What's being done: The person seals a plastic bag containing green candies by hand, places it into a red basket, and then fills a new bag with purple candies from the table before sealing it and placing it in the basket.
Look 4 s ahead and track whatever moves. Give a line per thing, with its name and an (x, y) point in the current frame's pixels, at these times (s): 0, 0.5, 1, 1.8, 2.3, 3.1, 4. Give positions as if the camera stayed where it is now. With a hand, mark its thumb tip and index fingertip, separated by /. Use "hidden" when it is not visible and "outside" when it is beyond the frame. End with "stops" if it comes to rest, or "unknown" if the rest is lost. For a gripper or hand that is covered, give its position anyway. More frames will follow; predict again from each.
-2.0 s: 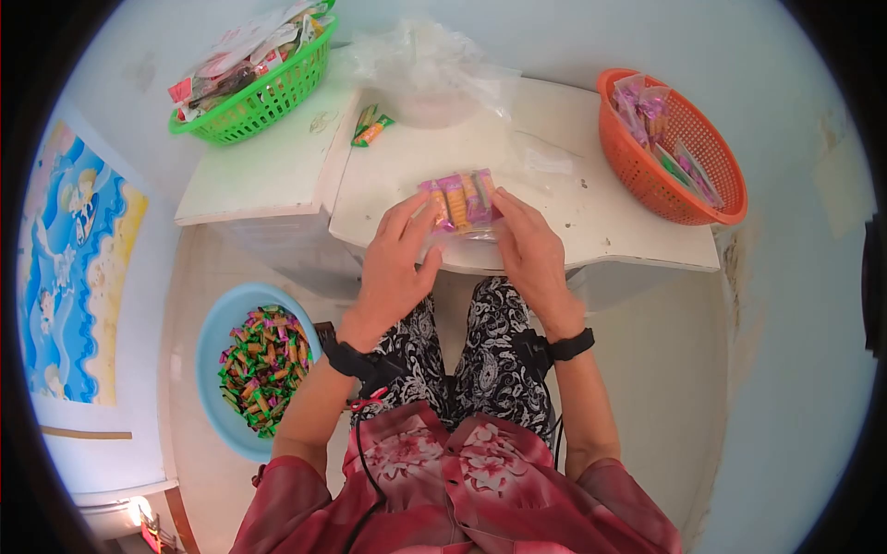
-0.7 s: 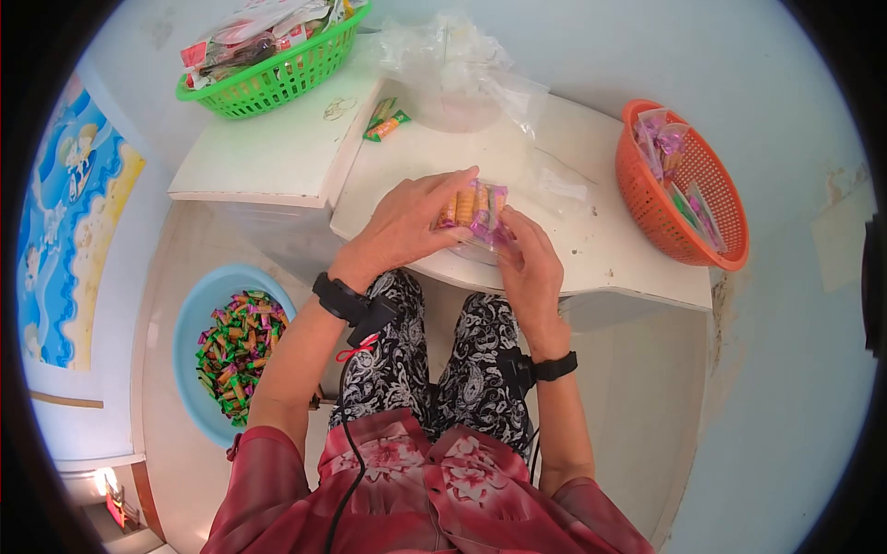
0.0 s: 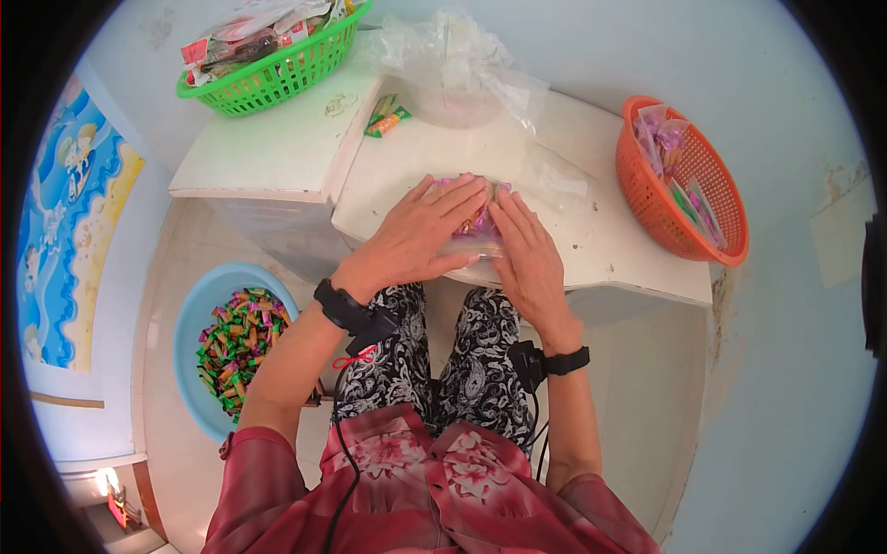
left hand: (468, 259)/(484, 192) (460, 255)/(483, 193) (461, 262)/(488, 193) (420, 269)/(422, 236) (419, 255)/(440, 238) (437, 167)/(441, 161) (471, 207)/(472, 181)
right hand: (496, 252)/(495, 203) (495, 238)/(487, 200) (486, 244)/(483, 209) (528, 275)/(534, 246) (526, 262)/(520, 241) (555, 183)/(554, 174) (525, 200)/(523, 195)

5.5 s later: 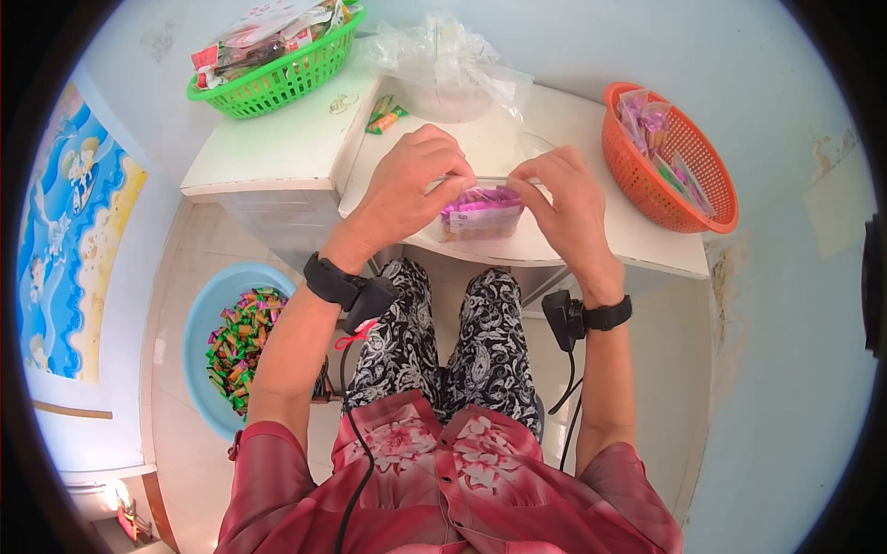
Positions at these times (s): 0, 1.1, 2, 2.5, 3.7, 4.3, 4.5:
left hand: (467, 186)/(462, 182) (444, 178)/(420, 180) (438, 185)/(432, 179) (429, 175)/(422, 170) (482, 180)/(478, 170) (480, 175)/(474, 170) (468, 169)/(460, 164)
right hand: (515, 184)/(521, 182) (541, 179)/(549, 177) (508, 182)/(513, 154) (505, 174)/(510, 171) (534, 177)/(534, 172) (504, 174)/(506, 171) (506, 173)/(509, 170)

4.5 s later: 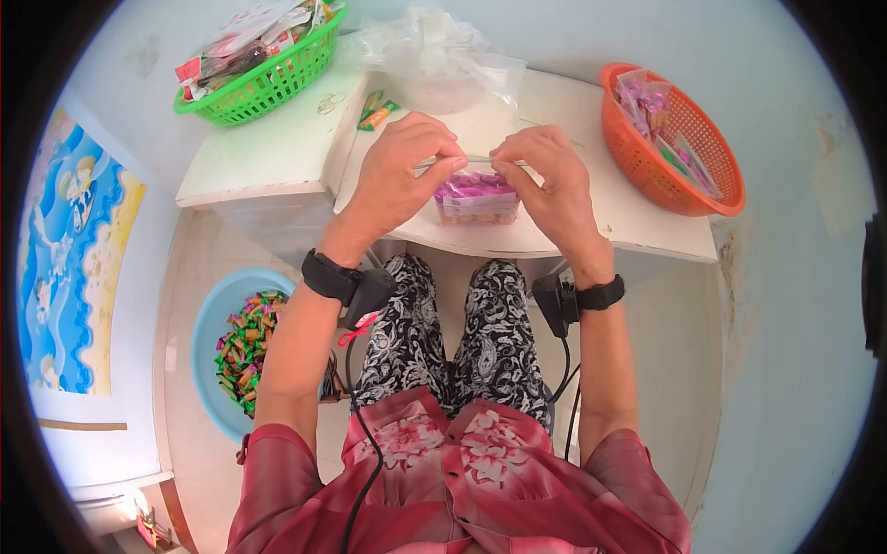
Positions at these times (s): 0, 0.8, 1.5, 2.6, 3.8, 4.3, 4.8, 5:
left hand: (460, 163)/(451, 158) (452, 229)/(464, 219) (439, 212)/(430, 194) (448, 208)/(442, 201) (462, 214)/(447, 169) (443, 260)/(455, 231) (437, 245)/(446, 236) (437, 236)/(446, 228)
right hand: (500, 165)/(503, 161) (514, 233)/(504, 218) (530, 197)/(528, 174) (488, 210)/(487, 194) (508, 200)/(508, 170) (511, 271)/(514, 237) (499, 253)/(500, 234) (501, 243)/(500, 230)

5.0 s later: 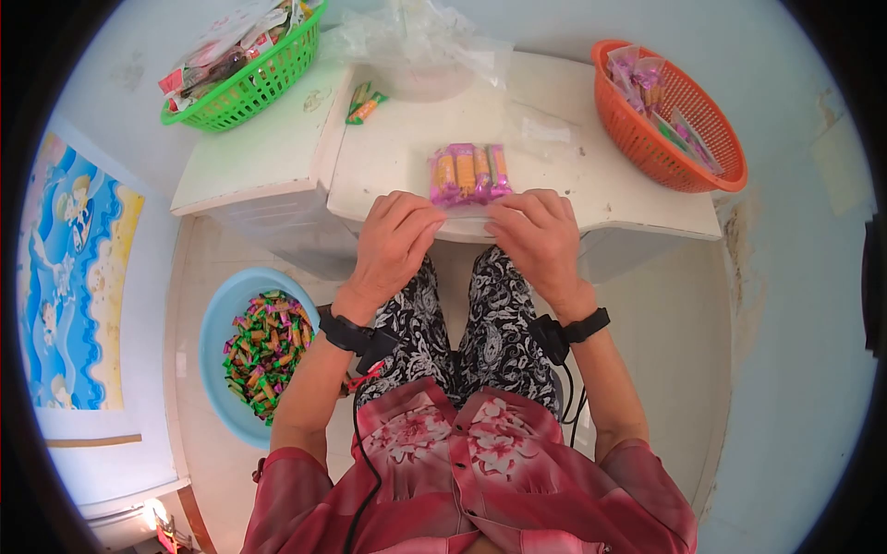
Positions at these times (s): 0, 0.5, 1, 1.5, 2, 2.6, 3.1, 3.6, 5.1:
clear zip bag of purple candies: (468, 181) (501, 196) (699, 75) (714, 105) (697, 127) (706, 120) (706, 120) (706, 120) hidden
empty clear zip bag: hidden hidden hidden hidden hidden hidden hidden (474, 67) (477, 193)
left hand: (431, 224)/(439, 216) (422, 161)/(427, 139) (426, 167)/(426, 149) (424, 171)/(423, 156) (427, 172)/(427, 157) (429, 170)/(430, 156) (419, 128)/(414, 116) (463, 76)/(474, 50) (319, 273)/(320, 251)
right hand: (497, 227)/(494, 214) (512, 158)/(511, 151) (730, 51)/(724, 52) (723, 95)/(723, 96) (709, 138)/(709, 134) (676, 139)/(672, 131) (522, 250)/(517, 240) (532, 275)/(527, 264) (467, 322)/(457, 314)

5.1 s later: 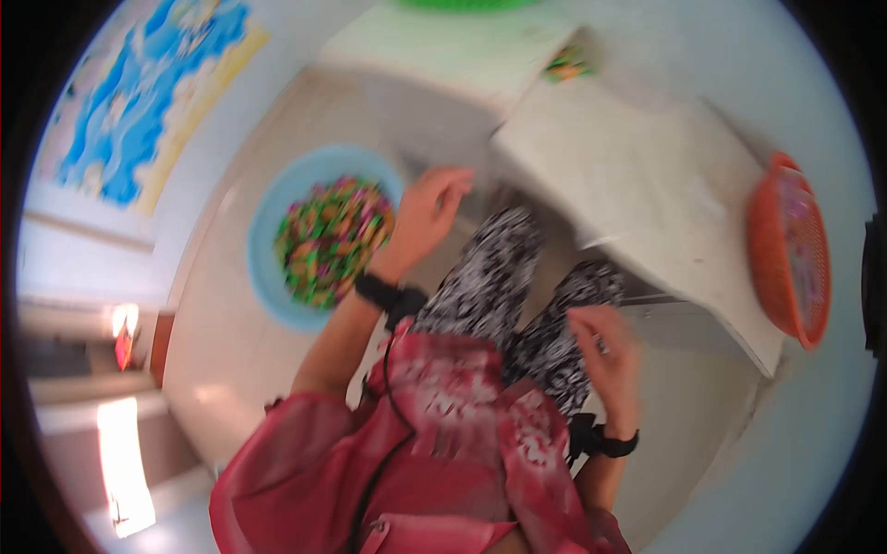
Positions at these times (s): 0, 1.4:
left hand: (453, 194)/(467, 174) (384, 265)/(356, 239)

